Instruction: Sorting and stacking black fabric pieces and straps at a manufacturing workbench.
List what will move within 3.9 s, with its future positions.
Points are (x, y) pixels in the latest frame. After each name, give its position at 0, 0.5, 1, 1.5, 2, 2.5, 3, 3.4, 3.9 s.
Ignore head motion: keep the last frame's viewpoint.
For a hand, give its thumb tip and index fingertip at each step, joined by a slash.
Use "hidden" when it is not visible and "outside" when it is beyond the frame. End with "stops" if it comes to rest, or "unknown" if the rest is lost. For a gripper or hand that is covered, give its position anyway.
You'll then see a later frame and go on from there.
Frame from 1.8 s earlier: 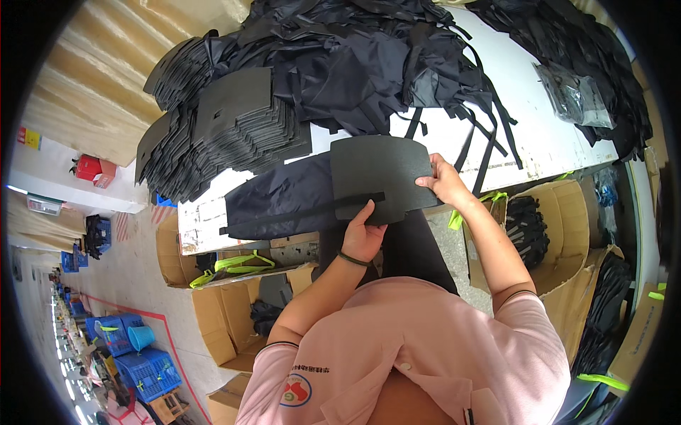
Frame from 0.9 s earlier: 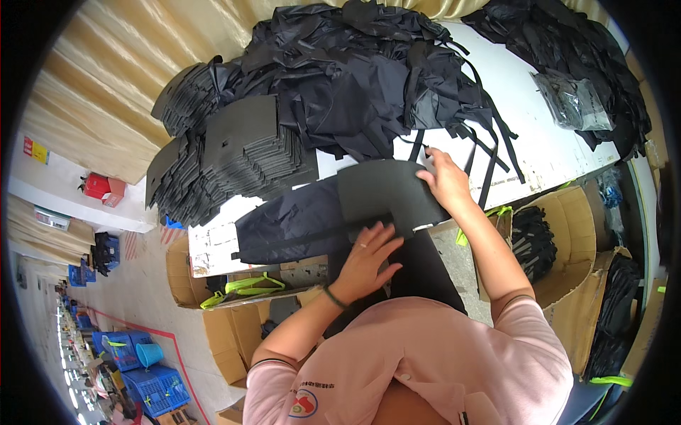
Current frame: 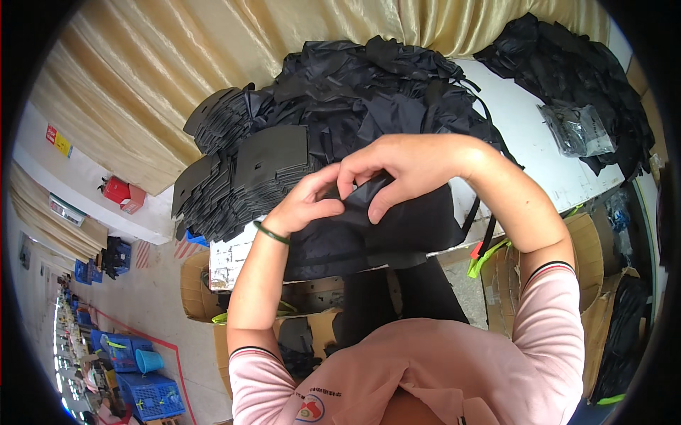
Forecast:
black fabric piece with strap: (404, 218) (434, 223) (418, 249) (385, 224) (360, 224) (361, 237) (353, 252) (334, 239) (342, 249)
dark grey slotted panel: (270, 155) (270, 155) (270, 155) (270, 155) (270, 155) (270, 155) (270, 155) (272, 153) (311, 173)
left hand: (343, 205)/(350, 164) (394, 219)/(396, 191) (387, 227)/(394, 196) (304, 254)/(309, 244) (255, 255)/(262, 246) (267, 277)/(276, 266) (305, 231)/(321, 213) (262, 192)/(257, 166) (292, 222)/(282, 201)
right hand: (375, 213)/(358, 195) (410, 185)/(398, 170) (423, 199)/(401, 186) (473, 117)/(471, 110) (452, 222)/(443, 221) (422, 284)/(403, 251) (326, 244)/(314, 215) (332, 235)/(328, 230) (314, 225)/(315, 222)

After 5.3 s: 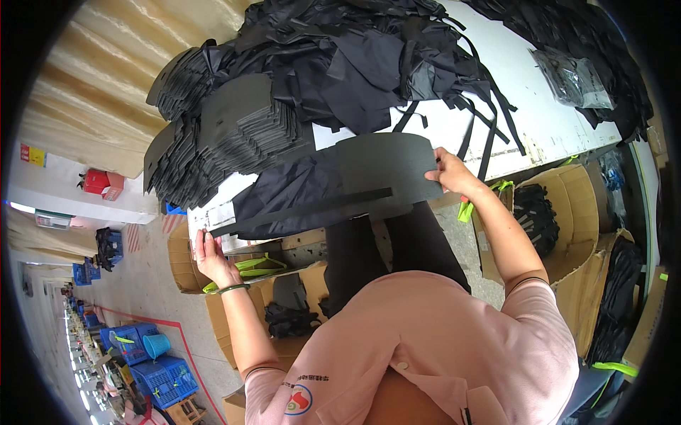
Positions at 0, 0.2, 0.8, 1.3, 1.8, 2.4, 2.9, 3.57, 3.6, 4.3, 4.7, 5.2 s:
black fabric piece with strap: hidden hidden hidden hidden hidden hidden hidden hidden hidden (362, 75) (360, 1) (250, 17)
bunch of black fabric pieces: (351, 80) (351, 80) (351, 80) (351, 80) (351, 80) (357, 73) (347, 113) (332, 16) (340, 4) (361, 81) stops
left hand: (209, 234)/(202, 229) (226, 231)/(219, 227) (377, 195)/(379, 191) (381, 198)/(380, 193) (387, 233)/(401, 240) (392, 232)/(393, 191) (319, 116)/(330, 112) (320, 36)/(338, 30) (315, 19)/(338, 15) (353, 62)/(331, 43) (346, 59)/(317, 35) (266, 99)/(219, 80)
right hand: (425, 175)/(429, 164) (429, 176)/(433, 164) (427, 176)/(430, 165) (427, 177)/(433, 159) (427, 178)/(432, 165) (375, 104)/(376, 90) (330, 242)/(314, 224) (350, 54)/(367, 16) (358, 40)/(376, 3) (395, 45)/(388, 28) outside unknown

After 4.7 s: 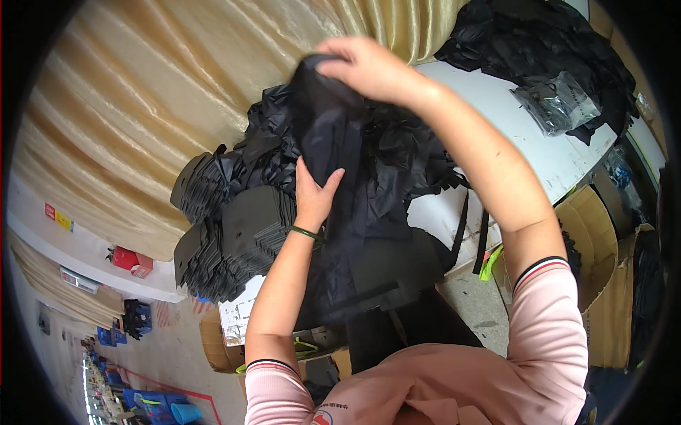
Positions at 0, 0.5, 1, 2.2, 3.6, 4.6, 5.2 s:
black fabric piece with strap: (332, 133) (241, 184) (250, 233) (349, 282) (333, 292) (336, 310) (308, 300)
dark grey slotted panel: (250, 217) (250, 217) (250, 217) (250, 217) (253, 213) (314, 254) (372, 272)
left hand: (339, 172)/(310, 151) (269, 248)/(231, 224) (263, 289)/(254, 292) (280, 332)/(286, 318) (253, 250)/(241, 228) (294, 294)/(287, 272) (227, 317)/(212, 305)
right hand: (321, 72)/(316, 63) (131, 147)/(133, 126) (194, 121)/(187, 103) (431, 274)/(422, 257) (315, 283)/(310, 277) (306, 290)/(306, 279) (402, 261)/(401, 253)

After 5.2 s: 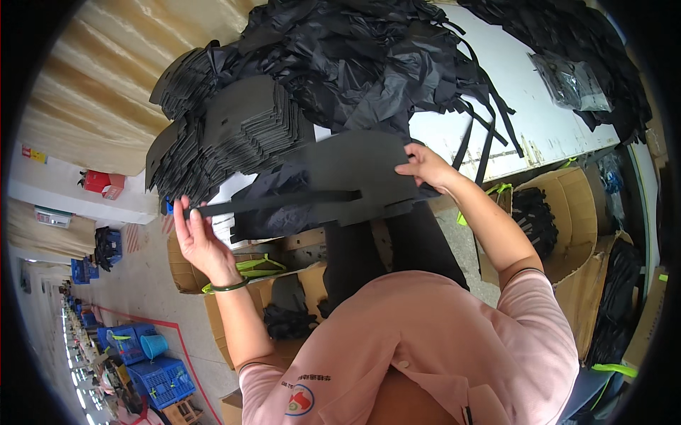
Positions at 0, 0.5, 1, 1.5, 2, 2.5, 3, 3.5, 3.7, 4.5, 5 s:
black fabric piece with strap: (289, 198) (307, 193) stops
dark grey slotted panel: (362, 175) (387, 177) (385, 174) (385, 176) (406, 175) stops
bunch of black fabric pieces: (367, 90) (367, 90) (367, 90) (367, 90) (367, 90) (353, 69) (304, 92) (324, 151) (334, 168) (339, 117) (346, 88)
black fabric piece with strap: hidden hidden hidden hidden hidden hidden hidden (334, 120) (341, 136) (530, 103) (589, 104)
left hand: (195, 214)/(179, 203) (223, 235)/(217, 232) (363, 206)/(386, 203) (375, 204)/(374, 198) (393, 235)/(393, 195) (393, 234)/(393, 193) (287, 136)/(310, 126) (303, 149)/(306, 125) (315, 153)/(321, 135) (326, 153)/(320, 100) (311, 41)/(315, 29)
right hand: (396, 168)/(396, 160) (420, 177)/(428, 165) (421, 169)/(424, 163) (421, 181)/(428, 166) (408, 136)/(420, 132) (365, 9)/(365, 13) (289, 239)/(283, 228) (364, 106)/(350, 61) (328, 107)/(309, 72) unknown

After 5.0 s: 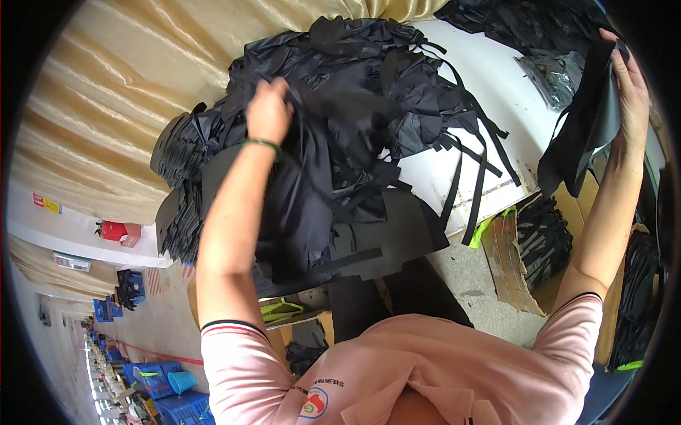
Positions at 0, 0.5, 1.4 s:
bunch of black fabric pieces: (319, 154) (334, 153) (357, 124)
black fabric piece with strap: (583, 122) (551, 147) (542, 166)
left hand: (282, 105)/(282, 91) (316, 208)/(311, 164) (335, 163)/(315, 140)
right hand: (608, 46)/(598, 31) (576, 70)/(565, 55) (555, 85)/(544, 76)

